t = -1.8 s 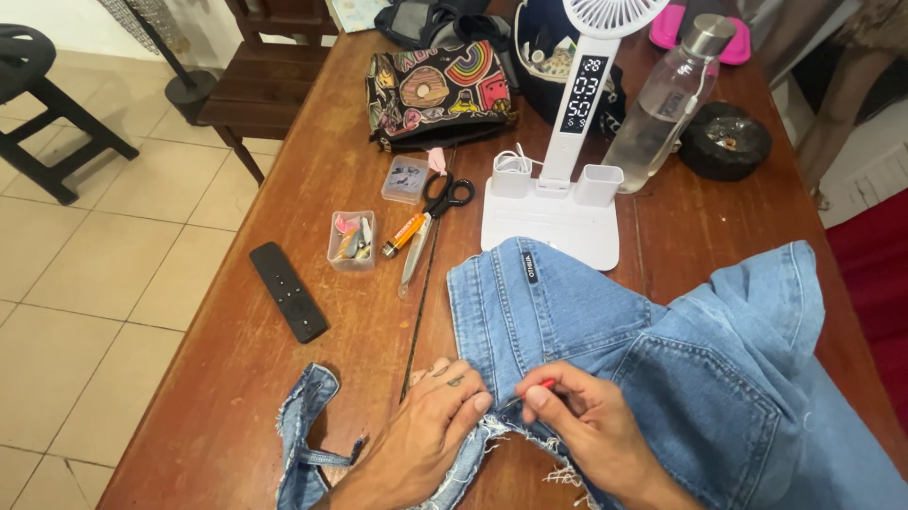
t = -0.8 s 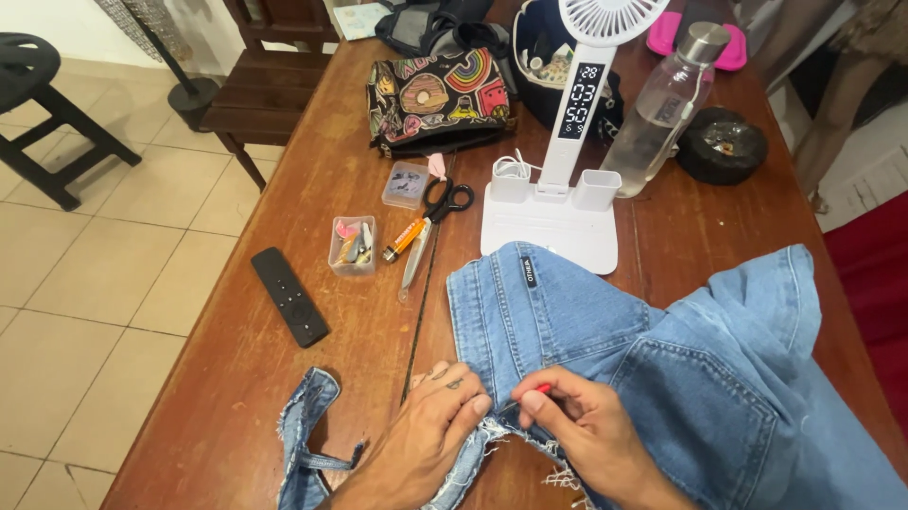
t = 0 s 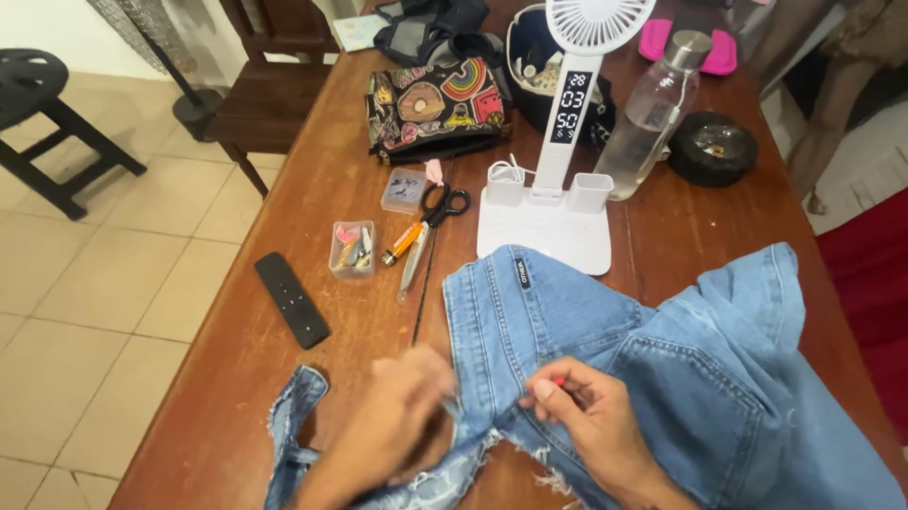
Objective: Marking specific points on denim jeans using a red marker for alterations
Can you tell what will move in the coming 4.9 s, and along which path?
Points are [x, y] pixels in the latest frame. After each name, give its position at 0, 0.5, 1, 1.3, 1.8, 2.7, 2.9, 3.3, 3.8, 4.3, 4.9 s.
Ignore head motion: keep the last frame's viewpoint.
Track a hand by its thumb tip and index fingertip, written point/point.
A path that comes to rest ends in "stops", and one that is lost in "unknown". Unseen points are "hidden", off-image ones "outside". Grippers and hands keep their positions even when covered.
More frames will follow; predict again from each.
light blue denim jeans: [629, 368] [637, 377] [641, 403] [627, 418] [629, 405] [613, 412] stops
small red-handled seam ripper: [550, 384] [551, 371] [565, 453] [552, 481] [526, 401] [515, 416] [512, 417] [501, 423] [508, 410] stops
left hand: [449, 377]/[450, 396] [528, 444]/[492, 411] [506, 478]/[499, 473] [474, 492]/[463, 509] [468, 461]/[479, 458] [453, 452]/[452, 463] [453, 451]/[452, 462] [455, 449]/[449, 462] [443, 439]/[445, 454] stops
right hand: [538, 383]/[529, 392] [548, 380]/[540, 361] [557, 460]/[561, 447] [536, 481]/[535, 479] [518, 409]/[518, 401] [507, 421]/[501, 424] [503, 423]/[498, 425] [495, 431]/[485, 433] [501, 412]/[493, 421] stops

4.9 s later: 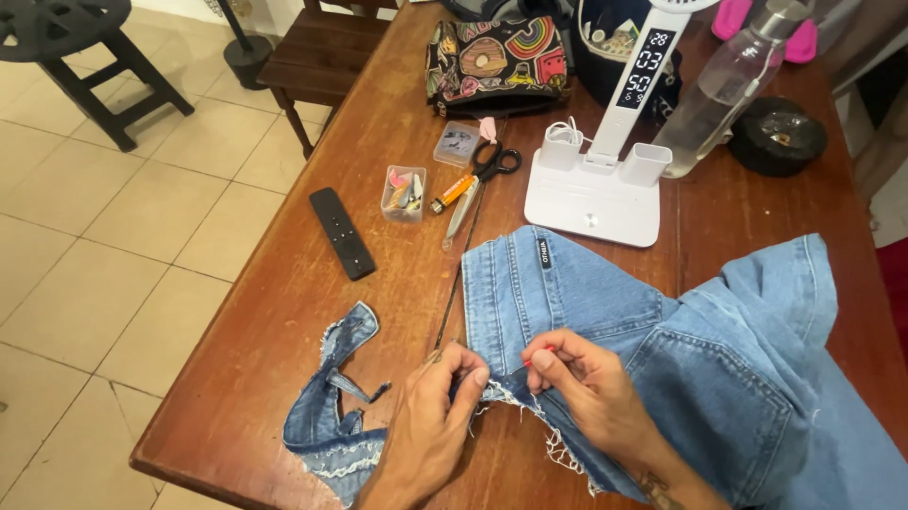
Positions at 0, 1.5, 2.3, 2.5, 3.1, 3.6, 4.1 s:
small red-handled seam ripper: [541, 354] [535, 355] [532, 356] [534, 355] [529, 359] [534, 353] [526, 367]
right hand: [536, 354]/[524, 360] [531, 355]/[520, 363] [524, 361]/[515, 367] [525, 359]/[516, 364] [523, 363]/[513, 370] [527, 356]/[516, 362] [511, 372]/[500, 380]

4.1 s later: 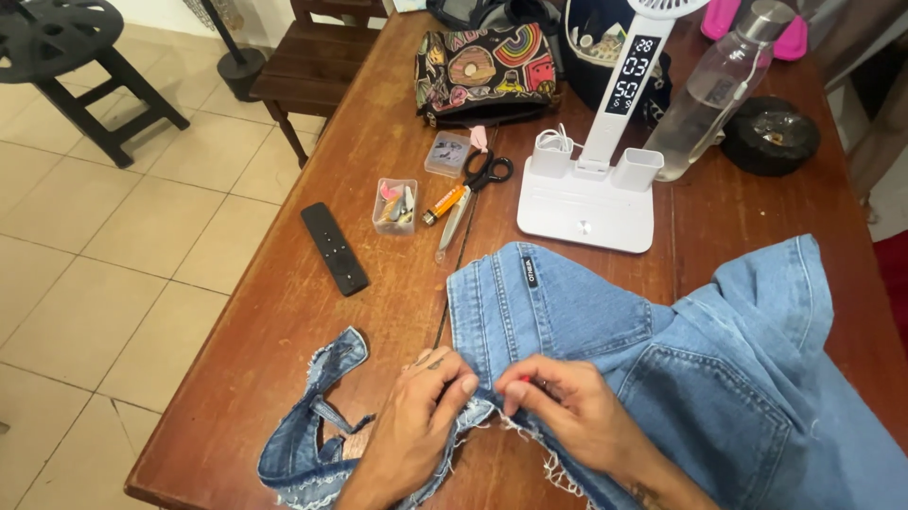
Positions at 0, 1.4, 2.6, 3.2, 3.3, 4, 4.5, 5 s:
light blue denim jeans: [645, 377] [698, 363] [684, 361] stops
small red-handled seam ripper: [522, 381] [576, 327] [567, 337] [562, 339] [563, 338] [569, 336] [564, 337] [569, 331]
left hand: [474, 375]/[460, 402] [527, 355]/[505, 366] [505, 351]/[488, 358] [507, 352]/[490, 358] [507, 353]/[489, 359] [499, 348]/[485, 356] [500, 345]/[480, 352] [499, 341]/[481, 352]
right hand: [507, 386]/[497, 394] [567, 332]/[556, 335] [555, 341]/[548, 343] [550, 343]/[542, 343] [550, 341]/[542, 343] [556, 338]/[547, 339] [551, 340]/[541, 340] [556, 334]/[549, 333]

